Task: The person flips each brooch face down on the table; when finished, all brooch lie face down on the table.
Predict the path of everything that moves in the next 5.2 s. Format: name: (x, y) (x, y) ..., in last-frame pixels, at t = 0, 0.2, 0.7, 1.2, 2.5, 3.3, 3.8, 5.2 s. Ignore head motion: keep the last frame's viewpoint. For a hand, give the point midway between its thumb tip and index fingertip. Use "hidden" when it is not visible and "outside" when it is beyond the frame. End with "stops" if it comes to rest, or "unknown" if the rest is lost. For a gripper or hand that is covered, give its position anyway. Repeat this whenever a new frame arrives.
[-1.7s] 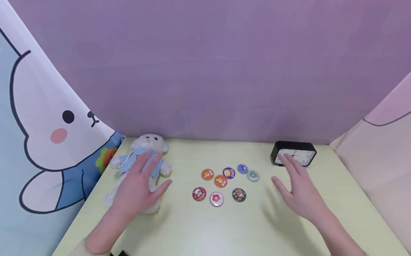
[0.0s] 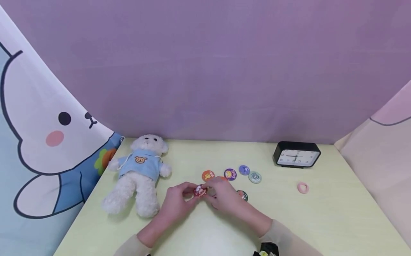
red patterned brooch: (200, 191) (202, 183) (201, 179) (202, 184) (201, 192) hidden hidden (201, 196)
pink brooch with red flower: (217, 202) (217, 202) (217, 202) (217, 202) hidden (217, 202) (217, 202) (220, 190)
left hand: (198, 193) (197, 186) (197, 180) (198, 185) (198, 196) (214, 205) (215, 203) (218, 192)
right hand: (201, 193) (204, 185) (205, 178) (203, 185) (203, 195) (218, 199) (217, 204) (223, 186)

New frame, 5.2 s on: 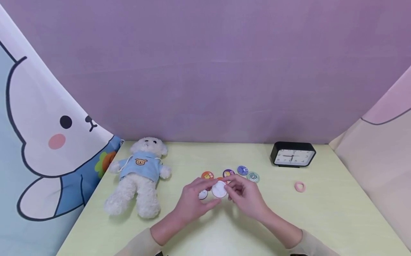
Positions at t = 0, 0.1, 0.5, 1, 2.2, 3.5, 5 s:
pink brooch with red flower: (220, 189) (220, 190) (219, 194) (219, 199) (218, 203) stops
dark green patterned brooch: (239, 197) (239, 197) (239, 197) hidden (239, 196) (240, 182) (238, 199)
left hand: (218, 191) (217, 192) (217, 197) (217, 201) (220, 201) (237, 181) (236, 202)
right hand: (222, 185) (222, 186) (220, 196) (219, 200) (234, 195) (244, 187) (240, 201)

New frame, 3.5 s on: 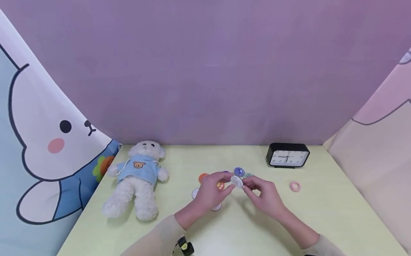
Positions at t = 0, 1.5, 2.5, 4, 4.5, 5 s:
dark green patterned brooch: (236, 182) (235, 199) (234, 204) stops
orange cartoon brooch: (220, 186) (220, 186) (220, 186) (224, 175) (222, 174) (223, 180)
left hand: (233, 182) (233, 203) (217, 189) (219, 174) (218, 172) (220, 181)
right hand: (241, 187) (237, 201) (231, 190) (228, 177) (227, 174) (225, 181)

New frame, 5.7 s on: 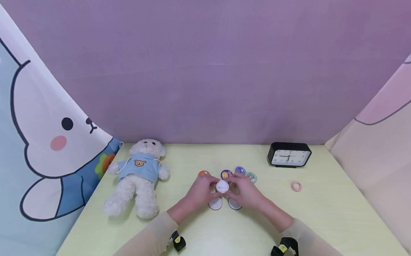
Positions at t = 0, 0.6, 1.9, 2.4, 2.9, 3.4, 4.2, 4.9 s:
orange cartoon brooch: (204, 175) (204, 175) (204, 176) (205, 171) (210, 156) (210, 162) (210, 171) (207, 175)
left hand: (220, 190) (220, 191) (199, 177) (202, 170) (205, 159) (206, 163) (207, 172) (205, 177)
right hand: (223, 188) (223, 189) (207, 178) (207, 173) (211, 159) (212, 159) (210, 172) (206, 177)

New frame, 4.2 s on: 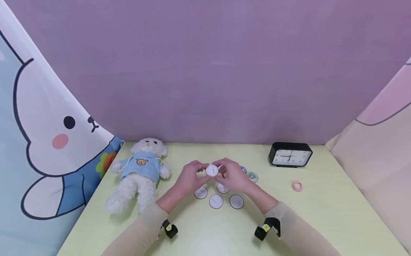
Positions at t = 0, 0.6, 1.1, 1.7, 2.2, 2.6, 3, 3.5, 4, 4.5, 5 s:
orange cartoon brooch: (212, 170) (208, 175) (207, 177) hidden hidden hidden hidden hidden hidden hidden hidden
purple and yellow brooch: (228, 174) (228, 174) (228, 174) (228, 174) (228, 175) (224, 164) (223, 162) (223, 166) (223, 170) stops
left hand: (209, 172) (206, 177) (205, 179) (216, 169) (222, 173) (221, 163) (221, 164) (220, 167) (220, 172) stops
right hand: (212, 172) (207, 177) (206, 179) (229, 169) (228, 178) (226, 167) (226, 161) (224, 167) (225, 172) (225, 175) (226, 176)

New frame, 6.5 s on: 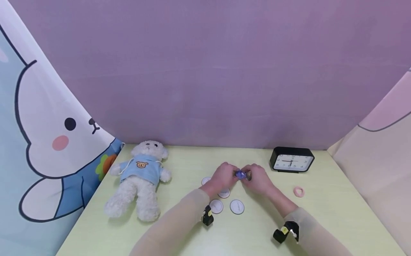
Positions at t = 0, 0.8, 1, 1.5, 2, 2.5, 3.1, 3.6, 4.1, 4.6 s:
small blue brooch: (241, 174) (235, 159) (235, 158) (236, 163) (235, 166) (236, 170) (237, 174) (237, 175) (238, 176) (240, 178)
left hand: (239, 175) (231, 159) (230, 156) (232, 163) (232, 167) (233, 171) (234, 175) (236, 178) (236, 177) (243, 179)
right hand: (241, 176) (237, 162) (237, 161) (237, 161) (236, 168) (236, 171) (237, 175) (238, 177) (238, 177) (252, 177)

